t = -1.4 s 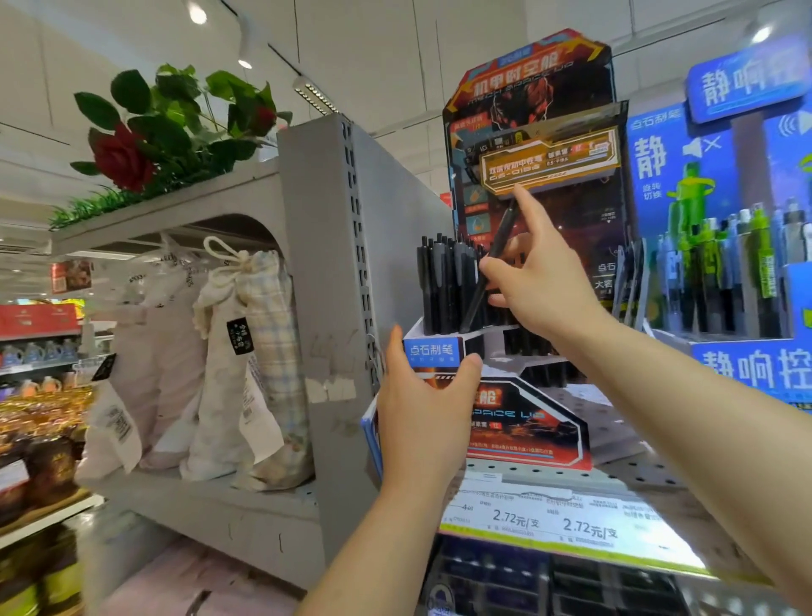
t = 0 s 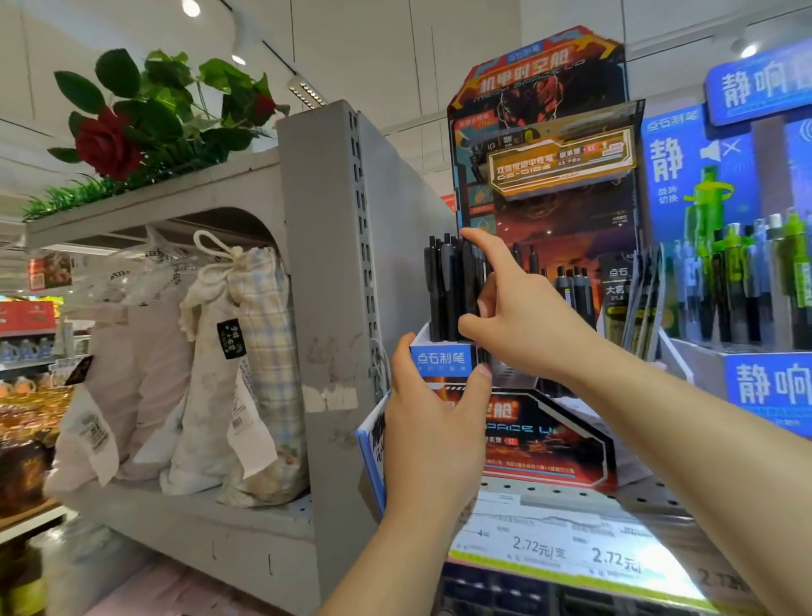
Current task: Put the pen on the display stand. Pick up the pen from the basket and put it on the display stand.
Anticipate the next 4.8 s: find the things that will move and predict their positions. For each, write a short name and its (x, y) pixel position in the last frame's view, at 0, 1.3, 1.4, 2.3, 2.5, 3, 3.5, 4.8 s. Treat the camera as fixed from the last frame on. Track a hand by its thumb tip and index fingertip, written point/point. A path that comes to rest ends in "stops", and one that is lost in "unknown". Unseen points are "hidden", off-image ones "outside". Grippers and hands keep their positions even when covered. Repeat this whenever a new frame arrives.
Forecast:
left hand: (481, 362)/(424, 326) outside outside unknown

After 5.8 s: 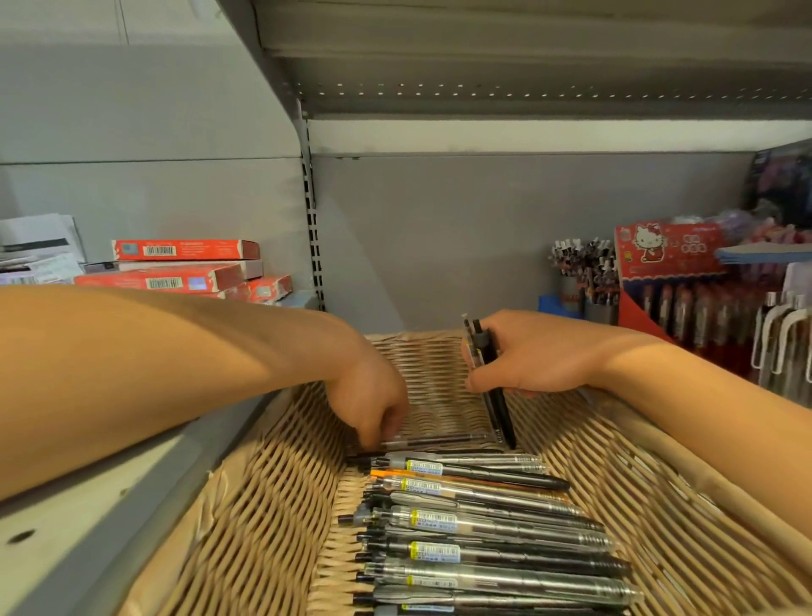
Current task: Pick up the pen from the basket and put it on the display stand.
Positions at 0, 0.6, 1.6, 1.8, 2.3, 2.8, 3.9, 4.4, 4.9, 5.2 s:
clear pen: (425, 441) (487, 373) hidden hidden hidden hidden hidden hidden hidden hidden
black pen: (412, 456) (412, 456) (469, 412) (472, 409) (474, 388) (454, 376) hidden hidden hidden hidden
black pen with gray top: (476, 475) (476, 475) (476, 475) (476, 475) (476, 475) (476, 475) (461, 445) (460, 380) hidden hidden
left hand: (379, 444)/(385, 434) (467, 322)/(471, 319) (436, 369)/(435, 370) (455, 361)/(458, 363) (467, 338)/(481, 299) (469, 338)/(480, 314) (433, 443)/(419, 441) (463, 363)/(451, 354) (448, 385)/(449, 373) (412, 452)/(410, 449)
right hand: (460, 377)/(480, 376) (452, 363)/(477, 368) (455, 372)/(482, 371) (456, 373)/(471, 371) (458, 364)/(465, 363) (448, 366)/(466, 360) (461, 395)/(454, 365) (456, 375)/(452, 369) (462, 385)/(459, 375) (462, 383)/(459, 375)

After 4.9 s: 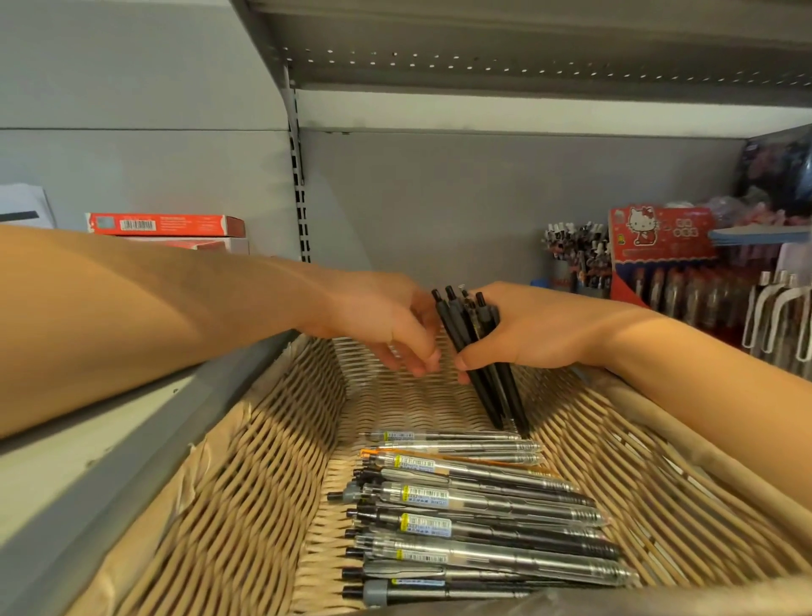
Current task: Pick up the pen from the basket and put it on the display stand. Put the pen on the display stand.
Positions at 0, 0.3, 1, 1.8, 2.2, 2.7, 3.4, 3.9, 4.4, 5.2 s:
bunch of black and clear pens: (486, 361) (487, 356) (488, 332) (509, 319) (503, 234) outside outside hidden hidden hidden
clear pen: (444, 437) (454, 442) (466, 388) (491, 332) (428, 197) hidden hidden hidden hidden hidden
left hand: (439, 365)/(441, 352) (402, 432)/(399, 429) (458, 360)/(446, 362) (475, 286)/(478, 264) (504, 160)/(469, 41) outside unknown
right hand: (454, 364)/(451, 354) (454, 362)/(451, 354) (450, 335)/(442, 319) (468, 315)/(454, 299) (457, 194)/(453, 190) outside outside unknown

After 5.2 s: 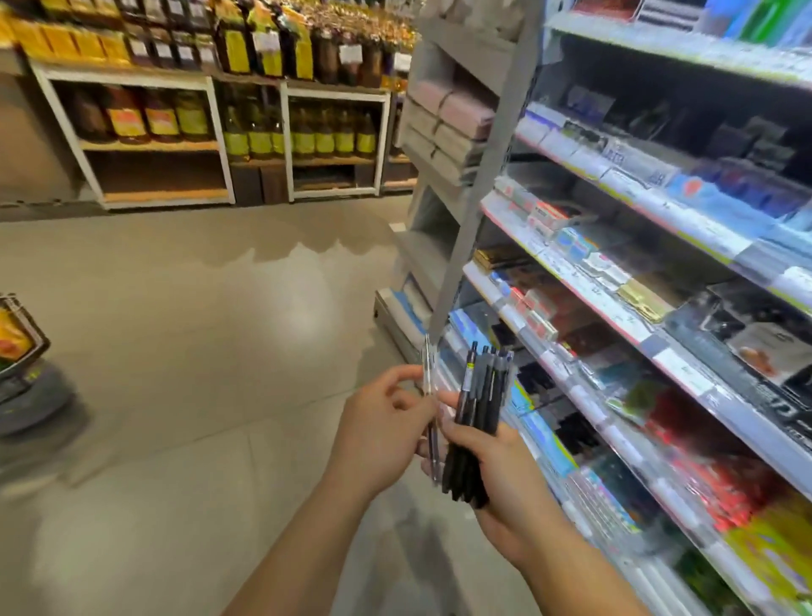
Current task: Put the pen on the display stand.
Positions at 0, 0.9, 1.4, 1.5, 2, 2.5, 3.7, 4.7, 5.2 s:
bunch of black and clear pens: (476, 423) (633, 67) outside outside outside outside outside outside outside
clear pen: (430, 409) (570, 51) outside outside outside outside hidden hidden hidden
black pen with label: (462, 413) (622, 48) outside outside outside outside outside outside hidden
left hand: (437, 404)/(439, 376) (572, 40)/(596, 20) outside outside outside outside outside outside outside
right hand: (438, 425)/(431, 396) (597, 69)/(598, 58) outside outside outside outside outside outside outside

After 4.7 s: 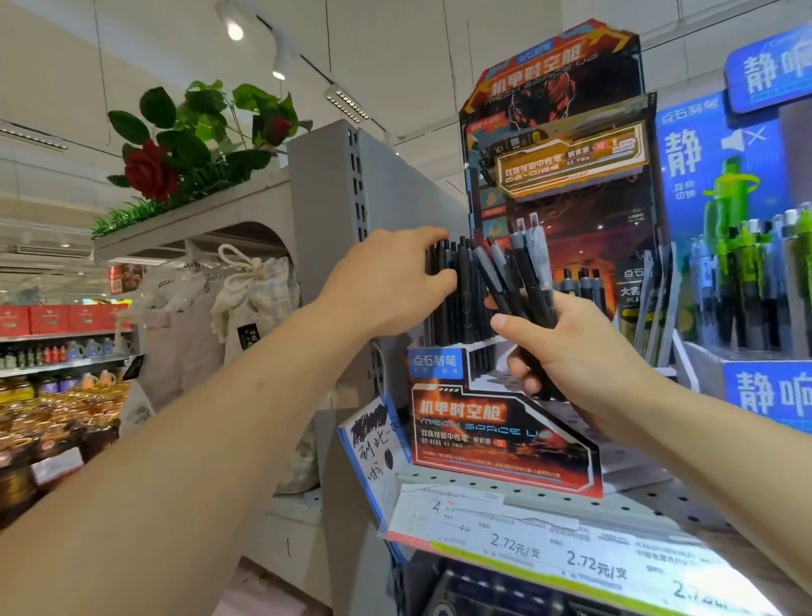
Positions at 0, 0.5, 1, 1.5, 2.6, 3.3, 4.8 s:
bunch of black and clear pens: (527, 298) (532, 294) (521, 305) (538, 298) (565, 284) (571, 262) (649, 252)
black pen: (497, 290) (488, 286) (394, 262) (441, 275) (440, 292) hidden hidden
left hand: (453, 260)/(449, 218) (486, 257)/(476, 248) (369, 221)/(344, 179) (432, 233)/(432, 190) (414, 267)/(404, 209) (472, 262)/(461, 220) (555, 261)/(555, 235)
right hand: (492, 309)/(485, 303) (489, 308)/(492, 303) (492, 322)/(481, 312) (498, 300)/(506, 320) (521, 274)/(504, 273) (535, 266)/(509, 267) (605, 258)/(611, 265)

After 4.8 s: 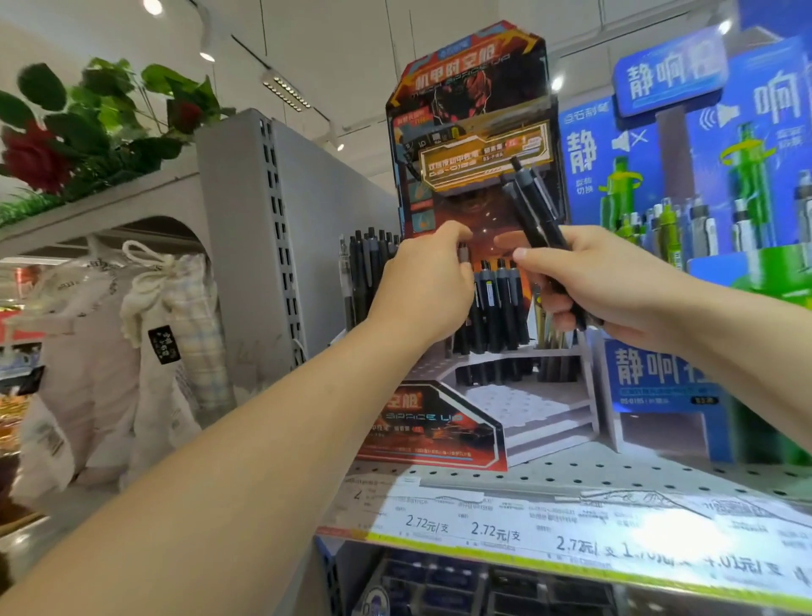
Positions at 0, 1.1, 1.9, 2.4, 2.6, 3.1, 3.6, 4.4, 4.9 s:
bunch of black and clear pens: (546, 241) (536, 245) (541, 239) (543, 239) (544, 238) (532, 252) (527, 275) hidden hidden
black pen with gray top: (530, 235) (508, 272) (447, 284) (460, 297) (460, 290) (457, 298) hidden hidden hidden
clear pen: hidden (516, 229) (523, 221) (530, 215) (528, 214) (516, 237) (503, 259) (460, 302) (470, 297)
black pen with gray top: hidden (538, 237) (548, 239) (548, 239) (549, 238) (542, 252) (541, 273) (539, 262) (531, 268)
left hand: (470, 251)/(471, 226) (476, 241)/(480, 239) (450, 267)/(440, 217) (447, 284)/(451, 222) (456, 306)/(451, 220) (464, 324)/(446, 246) (452, 301)/(434, 250) (456, 274)/(450, 268) (457, 272)/(453, 223)
right hand: (510, 248)/(513, 254) (515, 279)/(485, 264) (506, 265)/(480, 250) (512, 255)/(489, 256) (514, 252)/(488, 254) (512, 248)/(486, 252) (510, 280)/(497, 284) (509, 257)/(490, 264) (510, 247)/(491, 263)

